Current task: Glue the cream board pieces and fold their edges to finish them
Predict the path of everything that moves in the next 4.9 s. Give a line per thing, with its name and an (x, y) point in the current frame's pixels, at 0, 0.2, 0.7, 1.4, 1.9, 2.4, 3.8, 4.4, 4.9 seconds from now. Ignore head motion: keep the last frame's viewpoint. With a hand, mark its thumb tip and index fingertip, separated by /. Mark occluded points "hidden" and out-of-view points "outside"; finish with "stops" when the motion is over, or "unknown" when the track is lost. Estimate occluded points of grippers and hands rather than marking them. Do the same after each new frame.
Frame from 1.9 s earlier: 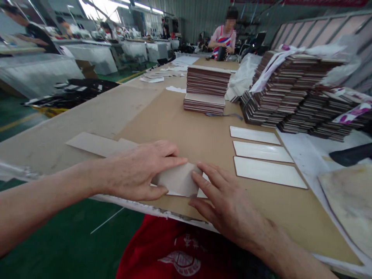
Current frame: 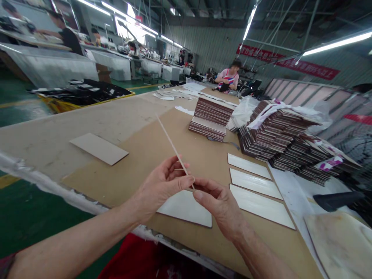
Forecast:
grey-beige card strip: (175, 152) (184, 156) (185, 153) (206, 190) (182, 198) (169, 191) (170, 193) (173, 194) (174, 195)
left hand: (195, 179)/(188, 161) (195, 179)/(187, 161) (195, 181)/(190, 165) (179, 181)/(175, 158) (145, 205)/(153, 177) (145, 206)/(152, 177) (145, 202)/(152, 185) stops
right hand: (193, 192)/(190, 181) (195, 192)/(190, 184) (196, 192)/(190, 185) (207, 193)/(202, 182) (225, 216)/(215, 199) (212, 211)/(204, 196) (208, 216)/(200, 200) (206, 219)/(200, 203) (205, 221)/(201, 205)

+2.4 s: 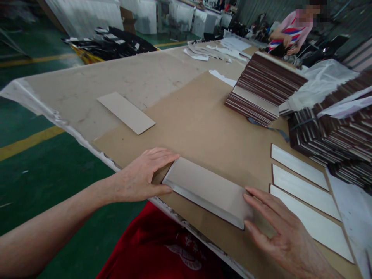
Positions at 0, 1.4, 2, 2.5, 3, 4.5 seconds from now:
white glued board with dark edge: (202, 197) (202, 197) (202, 197) (202, 197) (202, 197) (244, 147)
grey-beige card strip: (209, 190) (202, 188) (203, 189) (203, 188) (205, 191) (247, 146)
left hand: (172, 189)/(181, 157) (172, 184)/(180, 167) (172, 184)/(180, 167) (169, 184)/(179, 168) (173, 222)/(193, 186) (190, 123)/(211, 127)
right hand: (250, 216)/(243, 197) (243, 220)/(236, 200) (241, 222)/(235, 202) (239, 223)/(234, 203) (208, 234)/(215, 195) (297, 178)/(282, 163)

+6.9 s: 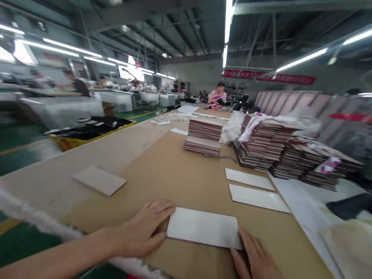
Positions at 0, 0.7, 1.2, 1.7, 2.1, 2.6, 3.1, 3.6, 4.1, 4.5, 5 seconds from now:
white glued board with dark edge: (203, 228) (182, 226) stops
grey-beige card strip: (100, 180) (103, 183) (105, 172) (169, 215) (199, 197) (181, 223) stops
left hand: (160, 235)/(178, 211) (94, 190)/(114, 178) (99, 182)/(111, 169) (170, 235)/(182, 212) (152, 217)/(158, 183) (149, 240)/(155, 205) (150, 236)/(155, 206) (149, 236)/(156, 212) (150, 237)/(155, 212) (148, 239)/(155, 211) (146, 237)/(153, 212)
right hand: (234, 249)/(236, 228) (227, 248)/(223, 232) (233, 246)/(225, 235) (198, 247)/(193, 218) (228, 223)/(225, 202) (219, 238)/(211, 215) unknown

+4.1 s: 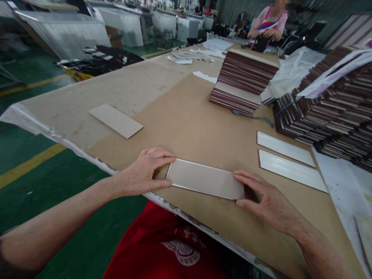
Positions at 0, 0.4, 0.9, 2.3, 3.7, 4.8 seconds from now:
white glued board with dark edge: (205, 181) (205, 181) (205, 181) (205, 177) (230, 137) (241, 93)
grey-beige card strip: (205, 180) (202, 178) (200, 179) (203, 176) (227, 137) (239, 92)
left hand: (173, 183)/(177, 162) (171, 183)/(176, 161) (169, 181)/(174, 161) (172, 184)/(181, 175) (184, 123)/(193, 126) (224, 100)/(228, 93)
right hand: (240, 198)/(233, 176) (239, 199)/(232, 176) (237, 202)/(230, 177) (226, 205)/(230, 182) (274, 153)/(263, 142) (286, 120)/(286, 104)

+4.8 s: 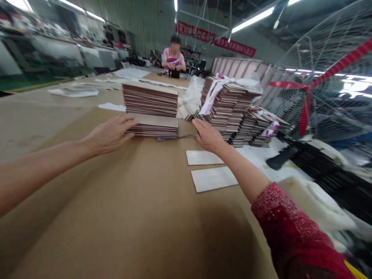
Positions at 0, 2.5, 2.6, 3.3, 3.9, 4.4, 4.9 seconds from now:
grey-beige card strip: hidden outside outside (162, 206) (131, 277) outside outside
left hand: (136, 135)/(140, 125) outside outside/(6, 244) outside/(39, 255) outside/(58, 269) outside/(55, 275) outside/(58, 277)
right hand: (199, 136)/(194, 123) outside/(188, 277) outside (201, 243)/(198, 210) (187, 272)/(173, 244) (185, 270)/(170, 245) (184, 268)/(169, 244)

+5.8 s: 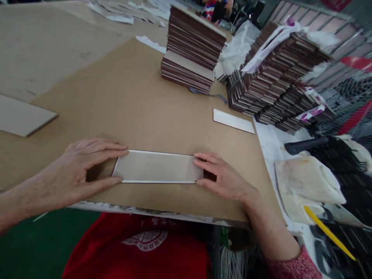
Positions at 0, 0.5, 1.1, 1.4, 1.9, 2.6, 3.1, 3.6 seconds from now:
white glued board with dark edge: (158, 167) (158, 167) (158, 167) (158, 167) (155, 195) (198, 58) (193, 65) (194, 63)
grey-beige card strip: (159, 167) (159, 167) (163, 168) (163, 167) (154, 191) (197, 58) (193, 64) (192, 62)
left hand: (121, 174)/(129, 154) (122, 175)/(129, 155) (138, 202)/(153, 166) (128, 200)/(140, 168) unknown
right hand: (198, 180)/(189, 161) (198, 181)/(191, 165) (168, 200)/(169, 168) (198, 185)/(198, 164) (188, 226)/(188, 187) (228, 79)/(218, 73) (217, 81)/(210, 76) (247, 108)/(242, 98)

